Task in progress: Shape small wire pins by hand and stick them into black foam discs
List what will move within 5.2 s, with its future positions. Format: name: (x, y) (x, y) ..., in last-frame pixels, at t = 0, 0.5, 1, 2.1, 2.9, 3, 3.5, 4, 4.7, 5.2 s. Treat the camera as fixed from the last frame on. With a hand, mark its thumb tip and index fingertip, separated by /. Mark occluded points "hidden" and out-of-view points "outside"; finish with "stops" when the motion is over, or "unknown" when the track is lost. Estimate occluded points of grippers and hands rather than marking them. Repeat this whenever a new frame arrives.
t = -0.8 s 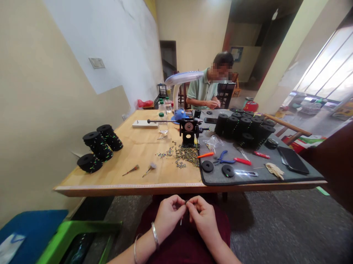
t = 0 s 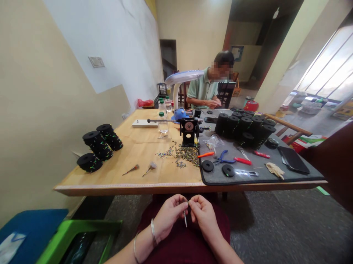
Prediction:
small wire bundle with white stem: (185, 217) (183, 215) (184, 214) (184, 218) (185, 220) (185, 220) (185, 219) (179, 213) (171, 206) (177, 215)
left hand: (191, 204)/(187, 205) (189, 201)/(185, 203) (189, 202)/(185, 203) (190, 207)/(187, 208) (185, 211)/(187, 209) (185, 210)/(186, 208) (187, 211)/(188, 208) (189, 206)/(187, 209) (179, 195)/(178, 195) (189, 201)/(185, 205)
right hand: (188, 199)/(191, 205) (186, 204)/(189, 213) (185, 207)/(188, 215) (192, 198)/(194, 205) (192, 198)/(194, 205) (192, 198)/(195, 205) (193, 197)/(195, 205) (190, 200)/(192, 206) (192, 207)/(195, 210) (190, 205)/(193, 211)

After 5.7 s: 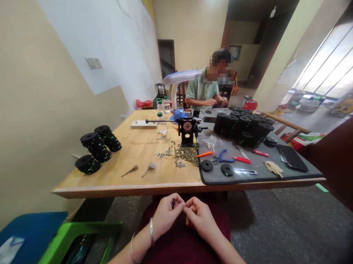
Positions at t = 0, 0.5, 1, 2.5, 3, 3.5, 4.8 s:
small wire bundle with white stem: (174, 205) (183, 215) (184, 218) (185, 215) (184, 214) (184, 216) hidden
right hand: (183, 207)/(185, 211) (189, 200)/(192, 206) (188, 201)/(191, 207) (190, 202)/(193, 210) (188, 205)/(191, 213) (189, 201)/(190, 206) (189, 202)/(191, 206)

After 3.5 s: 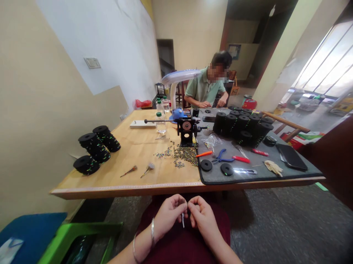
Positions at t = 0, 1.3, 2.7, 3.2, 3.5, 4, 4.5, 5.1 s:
small wire bundle with white stem: (183, 216) hidden (171, 211) (168, 190) (166, 180) (164, 166) (162, 172) (162, 172)
wire bundle with bushy gray head: (149, 168) (149, 168) (149, 168) (149, 168) (149, 168) (149, 168) (151, 166) (177, 201)
left hand: (190, 204)/(186, 207) (187, 206)/(188, 208) (186, 194)/(183, 198) (188, 187)/(186, 191) (181, 181)/(180, 184) (166, 169)/(168, 165) (148, 169)/(150, 162) (182, 209)/(181, 204)
right hand: (188, 201)/(190, 207) (188, 202)/(191, 207) (189, 204)/(190, 210) (185, 190)/(187, 192) (187, 191)/(192, 196) (190, 199)/(192, 203) (188, 201)/(188, 205) (184, 201)/(186, 207)

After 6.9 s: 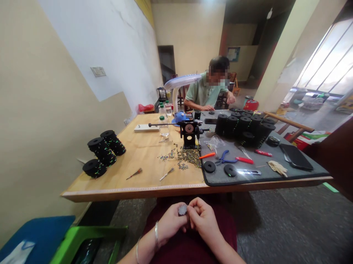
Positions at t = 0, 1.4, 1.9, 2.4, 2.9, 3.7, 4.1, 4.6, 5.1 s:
wire bundle with bushy gray head: (182, 210) (180, 202) (180, 202) (179, 201) (180, 202) (182, 206) (177, 207) (171, 203) (168, 194)
left hand: (193, 218)/(190, 215) (190, 204)/(186, 207) (190, 205)/(186, 208) (189, 204)/(185, 206) (190, 206)/(187, 208) (193, 209)/(187, 213) (190, 209)/(186, 212) (183, 209)/(178, 213) (182, 197)/(176, 200)
right hand: (186, 205)/(190, 211) (188, 205)/(191, 215) (189, 204)/(192, 213) (188, 206)/(191, 215) (190, 203)/(192, 212) (193, 199)/(195, 207) (187, 206)/(190, 209) (190, 212)/(191, 221) (195, 209)/(192, 217)

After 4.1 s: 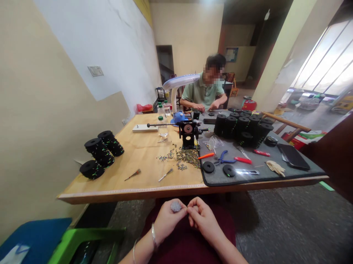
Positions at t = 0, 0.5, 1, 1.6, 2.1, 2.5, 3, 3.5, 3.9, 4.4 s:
wire bundle with bushy gray head: (176, 208) (170, 203) (167, 193) (168, 194) (172, 198) (163, 183) (156, 169) stops
left hand: (190, 209)/(185, 213) (182, 210)/(177, 214) (181, 198)/(175, 201) (183, 199)/(177, 202) (185, 205)/(180, 205) (172, 188)/(170, 188) (164, 178)/(164, 175) (192, 200)/(192, 199) (189, 198)/(188, 201) unknown
right hand: (186, 207)/(189, 210) (189, 213)/(191, 221) (194, 209)/(191, 218) (193, 215)/(192, 200) (181, 215)/(178, 207) (189, 206)/(194, 211) (195, 198)/(195, 204) (190, 202)/(192, 208) (196, 202)/(194, 204) (252, 175)/(249, 174)

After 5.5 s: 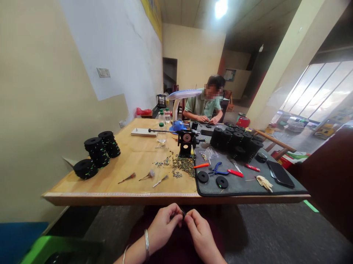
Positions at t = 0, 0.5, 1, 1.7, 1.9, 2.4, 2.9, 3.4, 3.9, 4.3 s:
silver thread snips: (184, 213) (194, 207) (237, 181) stops
left hand: (183, 215)/(181, 220) (184, 215)/(182, 220) (192, 220)/(186, 225) (177, 203)/(176, 208) (166, 198)/(166, 203) (131, 202)/(133, 202) (131, 212)/(134, 210) (129, 211)/(134, 207) (127, 210)/(133, 207) (126, 209)/(132, 205)
right hand: (186, 215)/(185, 225) (198, 208)/(197, 215) (236, 179)/(239, 181) (178, 205)/(174, 209) (168, 203)/(170, 207) (155, 194)/(155, 196) (140, 192)/(141, 195) (136, 192)/(136, 195) stops

